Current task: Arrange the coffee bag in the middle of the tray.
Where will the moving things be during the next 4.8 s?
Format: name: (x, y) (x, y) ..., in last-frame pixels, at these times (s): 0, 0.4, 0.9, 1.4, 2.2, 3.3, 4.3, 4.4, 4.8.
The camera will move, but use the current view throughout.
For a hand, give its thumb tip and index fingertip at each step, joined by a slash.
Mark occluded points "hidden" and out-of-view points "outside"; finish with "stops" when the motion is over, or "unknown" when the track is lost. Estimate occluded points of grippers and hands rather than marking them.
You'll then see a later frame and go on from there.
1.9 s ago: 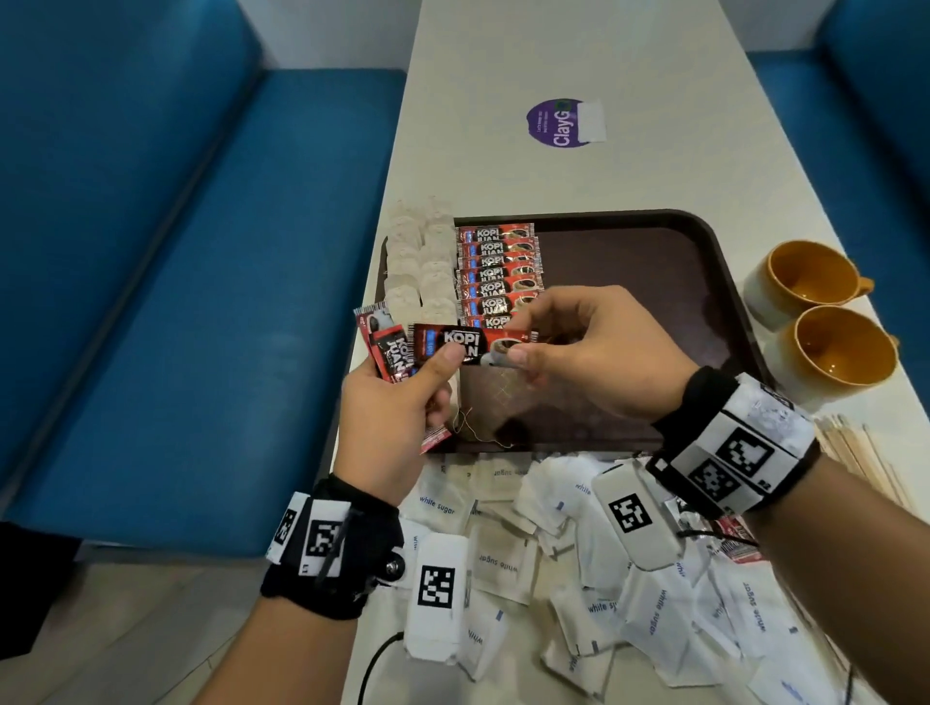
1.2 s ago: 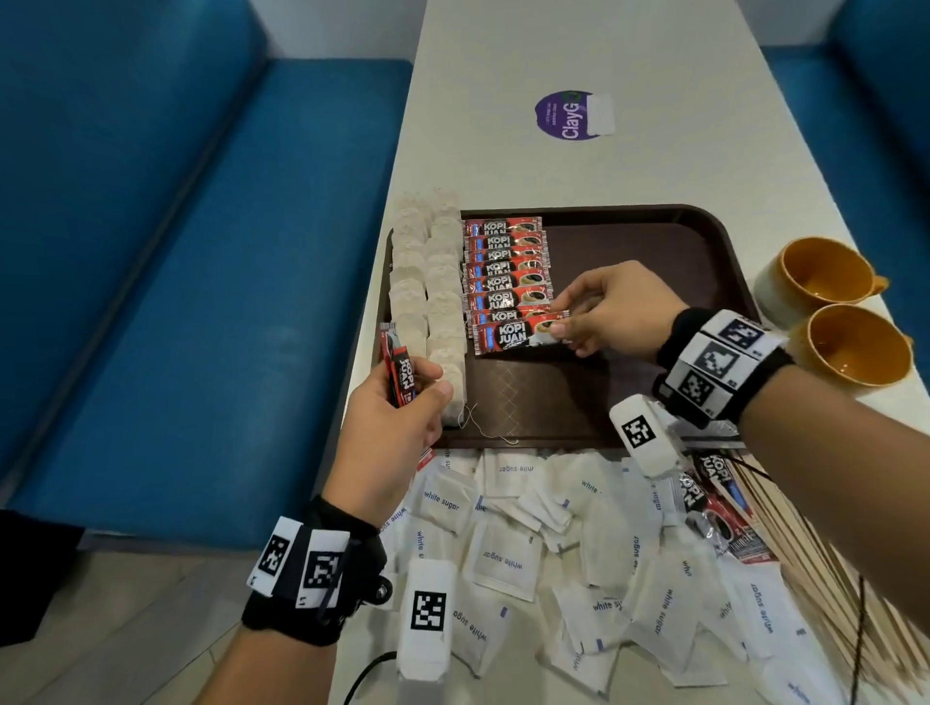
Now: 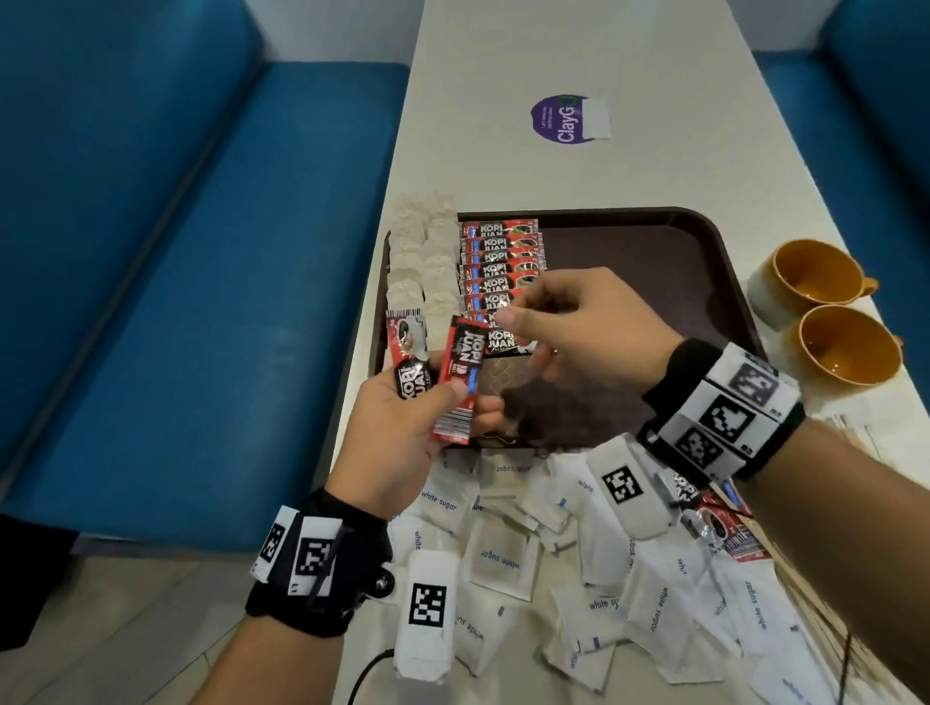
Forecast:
red Kopi Juan coffee sachet: (462, 376) (498, 361) (504, 354) (541, 384) (489, 358) (511, 358) hidden hidden hidden
red Kopi Juan coffee sachet: (411, 360) (408, 361) (387, 358) (397, 362) (396, 353) (392, 365) (457, 371) (469, 368) (491, 360)
left hand: (462, 384)/(469, 367) (445, 358)/(468, 378) (452, 373)/(442, 368) (461, 357)/(435, 404) (469, 379)/(414, 383) (440, 382)/(407, 391) (461, 377)/(465, 355) (459, 379)/(448, 357) (430, 367)/(424, 369)
right hand: (496, 315)/(511, 321) (524, 356)/(522, 338) (559, 366)/(517, 334) (548, 365)/(510, 338) (533, 359)/(531, 348) (543, 361)/(553, 344) (495, 346)/(497, 324) (507, 365)/(501, 339) (519, 356)/(530, 347)

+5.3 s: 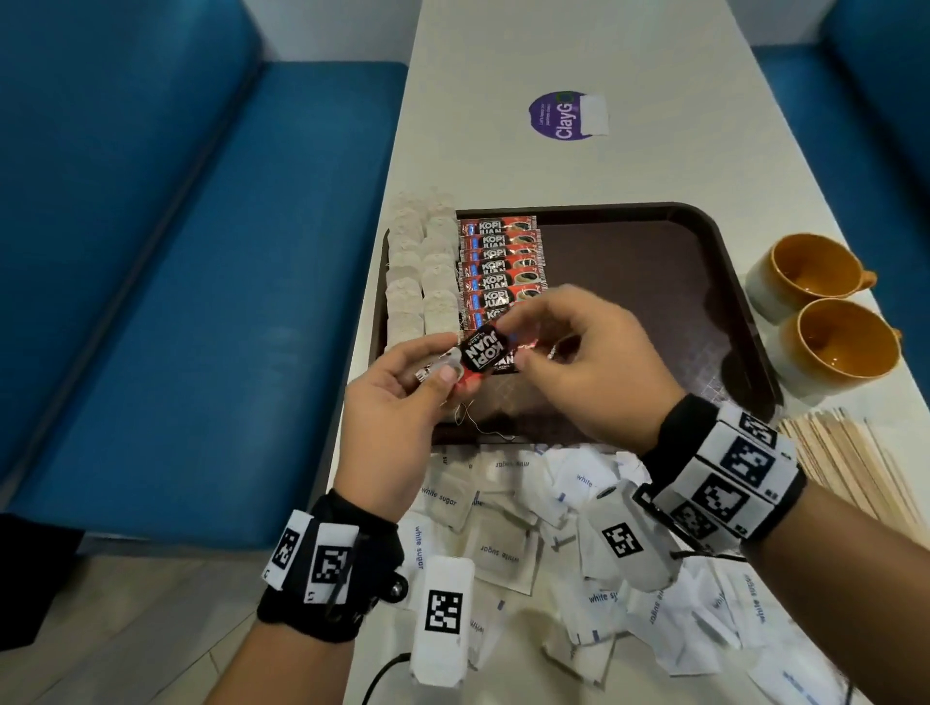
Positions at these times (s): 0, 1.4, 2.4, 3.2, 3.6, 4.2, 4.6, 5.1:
red Kopi Juan coffee sachet: (477, 353) (529, 361) (509, 374) stops
red Kopi Juan coffee sachet: (737, 514) (737, 514) (737, 514) (737, 514) (737, 514) (737, 514) (737, 514) (720, 489)
red Kopi Juan coffee sachet: (701, 489) (701, 489) (701, 489) (701, 489) (701, 489) (701, 489) (684, 529) (672, 535)
left hand: (449, 369)/(453, 343) (452, 377)/(456, 372) (502, 416)/(492, 375) (634, 515)/(637, 502) (721, 585)/(713, 534) (693, 556)/(706, 521) (633, 518)/(685, 513) (642, 524)/(670, 533)
right hand: (522, 356)/(505, 328) (555, 356)/(553, 347) (529, 381)/(549, 353) (740, 458)/(752, 456) (717, 475)/(739, 483) (821, 610)/(839, 587) (810, 698)/(786, 648) (702, 468)/(730, 473)

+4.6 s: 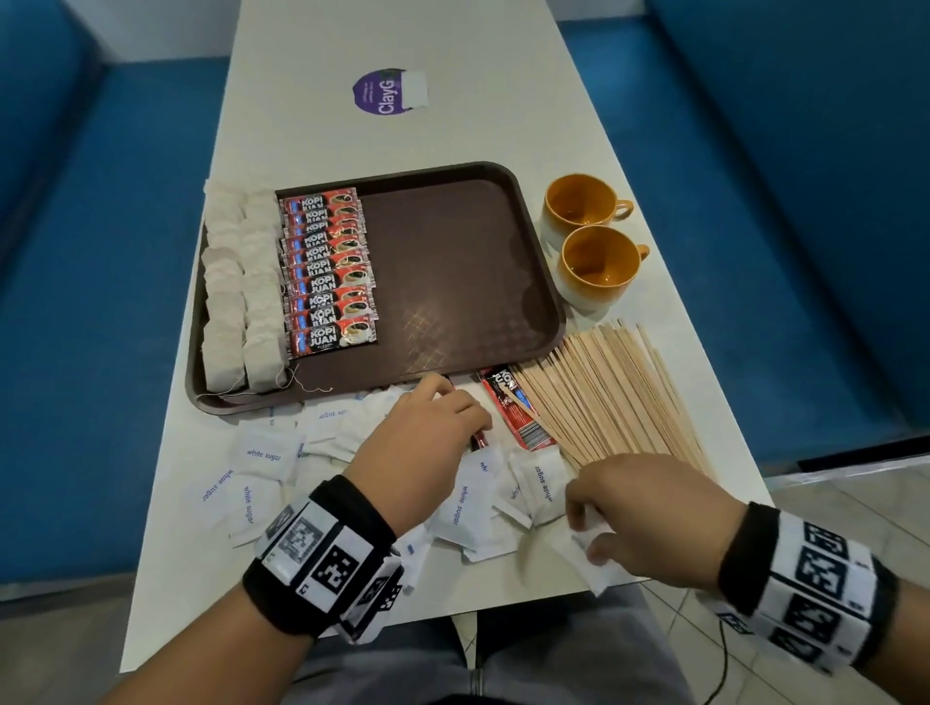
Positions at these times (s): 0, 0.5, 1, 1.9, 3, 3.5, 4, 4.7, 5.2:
red Kopi Juan coffee sachet: (516, 407) (505, 398) (498, 383) (481, 356) (294, 345) (334, 327) (339, 350) (338, 352) (320, 356)
red Kopi Juan coffee sachet: (478, 438) (467, 444) (465, 437) (329, 372) (206, 359) (191, 344) (194, 363) (207, 370) (208, 373)
white sugar packet: (596, 560) (550, 531) (550, 531) hidden hidden hidden hidden hidden hidden
left hand: (447, 440)/(491, 427) (457, 444)/(479, 446) (466, 422)/(476, 423) (324, 344)/(318, 331) (259, 345)/(242, 357) (165, 332)/(170, 345) (178, 361)/(176, 364) (193, 366)/(191, 371) (194, 369)/(192, 374)
right hand: (576, 549)/(564, 516) (489, 383)/(512, 383) (485, 390)/(501, 383) (494, 338)/(502, 295) (332, 348)/(338, 336) (367, 316)/(362, 309) (362, 336)/(365, 328) (349, 344)/(367, 309) (331, 358)/(339, 332)

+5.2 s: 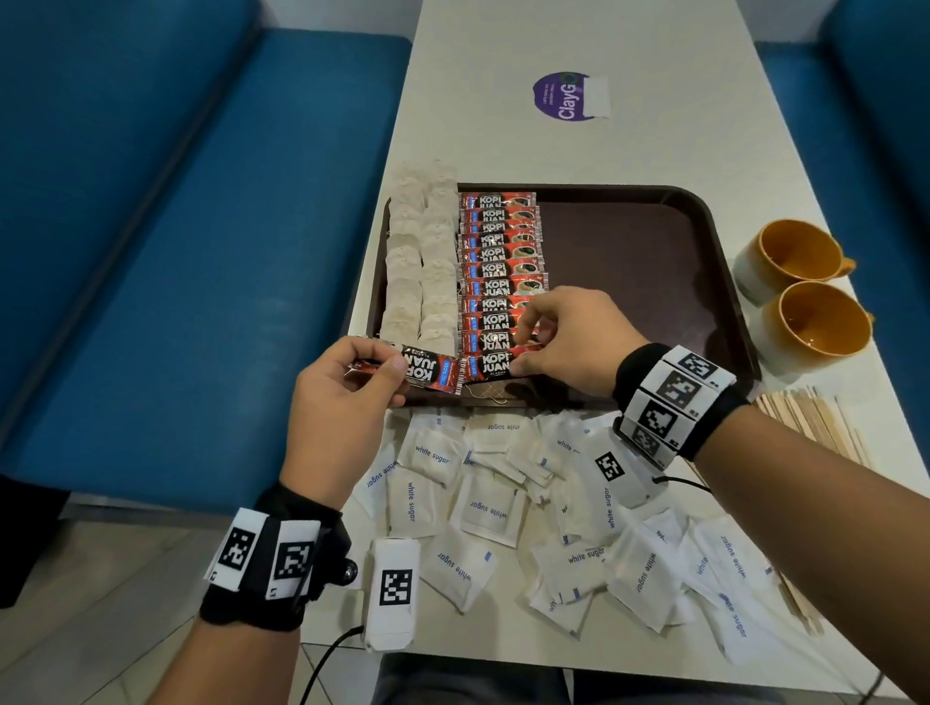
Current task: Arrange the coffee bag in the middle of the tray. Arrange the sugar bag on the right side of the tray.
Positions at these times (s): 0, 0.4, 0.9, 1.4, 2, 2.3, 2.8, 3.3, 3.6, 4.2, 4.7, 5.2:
red Kopi Juan coffee sachet: (417, 368) (428, 362) (480, 336) (504, 334) (509, 372) (508, 379) stops
bunch of white sugar packets: (546, 491) (546, 491) (546, 491) (546, 491) (546, 491) (546, 491) (546, 491) (546, 491) (546, 491) (544, 494) (509, 471) (513, 469)
left hand: (395, 359)/(398, 365) (396, 365)/(410, 358) (459, 348)/(410, 313) (472, 368)/(475, 352) (466, 378)/(463, 376) (469, 382)/(472, 385) (496, 409)/(497, 388) (474, 395)/(487, 382) (569, 587)/(550, 556) (586, 567)/(561, 543) (505, 511)/(507, 500) (555, 501)/(550, 484)
right hand: (511, 370)/(524, 345) (515, 376)/(531, 360) (496, 369)/(503, 360) (515, 337)/(513, 319) (551, 363)/(559, 358) (549, 367)/(553, 363) (543, 368)/(554, 355) (574, 373)/(582, 366) (635, 550)/(648, 516) (642, 589)/(649, 526) (612, 576)/(630, 522) (544, 552)/(556, 467)

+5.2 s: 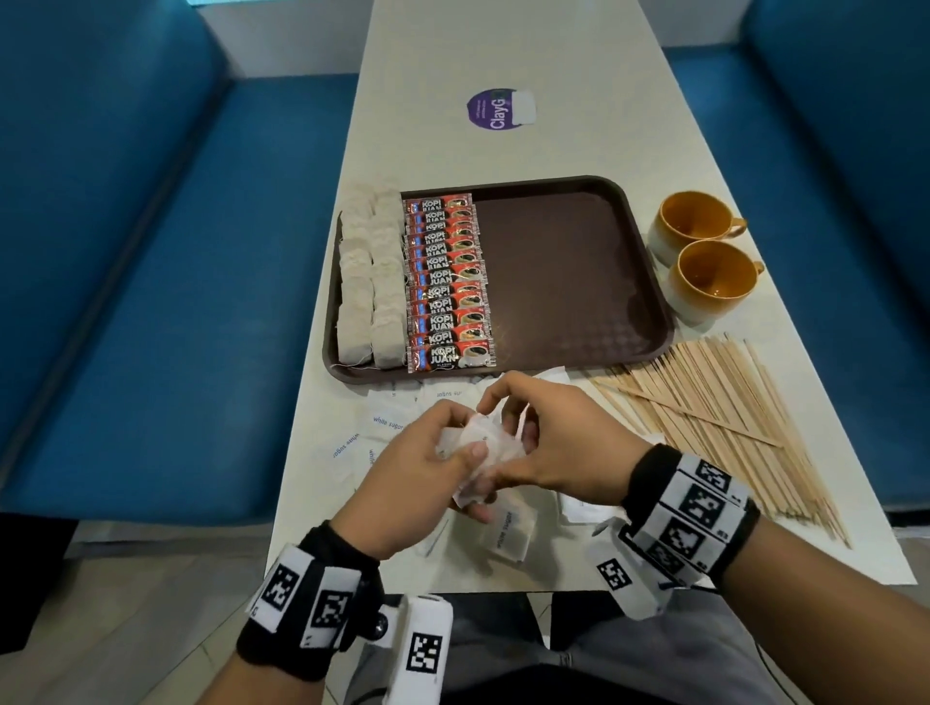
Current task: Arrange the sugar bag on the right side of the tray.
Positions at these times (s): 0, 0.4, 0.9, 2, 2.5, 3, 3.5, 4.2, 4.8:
bunch of white sugar packets: (485, 451) (435, 433) (526, 433) (487, 391) (483, 390) (468, 377) (462, 375) (464, 355) (462, 349)
white sugar packet: hidden hidden hidden hidden hidden (504, 338) (502, 337) (475, 311) (492, 302)
left hand: (485, 440)/(481, 429) (435, 423)/(429, 419) (518, 435)/(504, 419) (408, 382)/(411, 373) (464, 345)/(487, 352) (475, 366)/(477, 331) (464, 364)/(469, 335) (480, 339)/(482, 298) (462, 318)/(465, 289)
right hand: (476, 482)/(484, 413) (506, 440)/(513, 358) (536, 445)/(545, 364) (534, 400)/(537, 374) (489, 403)/(483, 364) (501, 355)/(503, 341) (518, 329)/(516, 333) (530, 324)/(474, 308) (519, 281)/(515, 275)

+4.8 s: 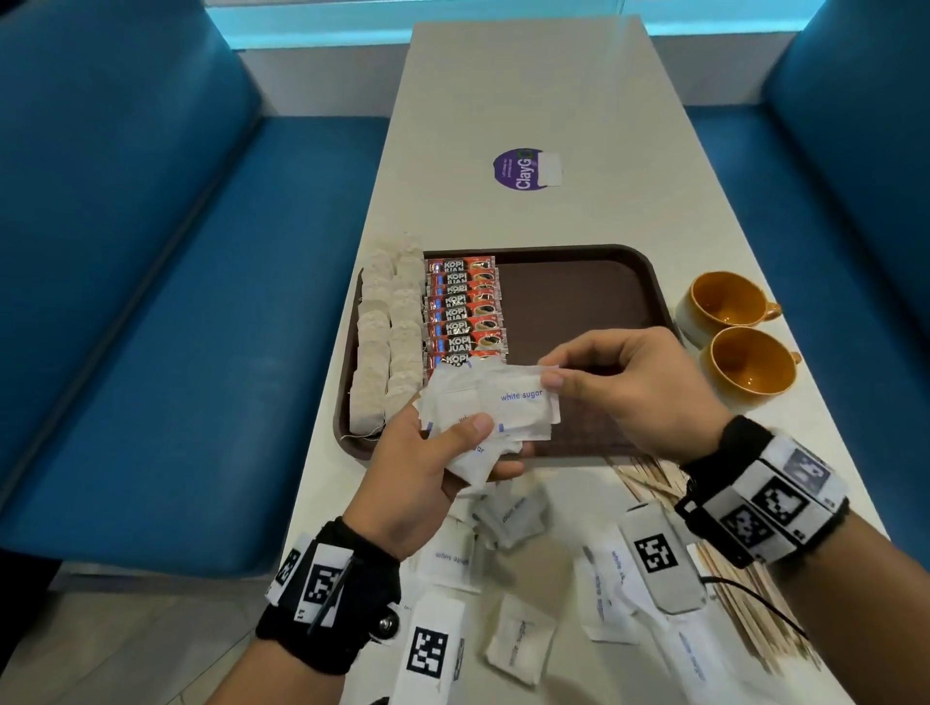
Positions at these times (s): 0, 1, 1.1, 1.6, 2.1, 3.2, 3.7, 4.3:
bunch of white sugar packets: (477, 414) (481, 343) (479, 343) (461, 322) (456, 328) (466, 336) (469, 338) (459, 335)
white sugar packet: (519, 397) (503, 320) (503, 323) (539, 250) (519, 262) stops
left hand: (486, 416)/(489, 377) (506, 368)/(500, 318) (507, 354)/(497, 312) (476, 336)/(475, 300) (473, 348)/(469, 306) (481, 352)/(473, 315) (484, 353)/(476, 316) (474, 354)/(470, 315)
right hand: (549, 379)/(545, 371) (522, 307)/(520, 303) (523, 306)/(518, 300) (561, 241)/(553, 244) (532, 259)/(534, 250) stops

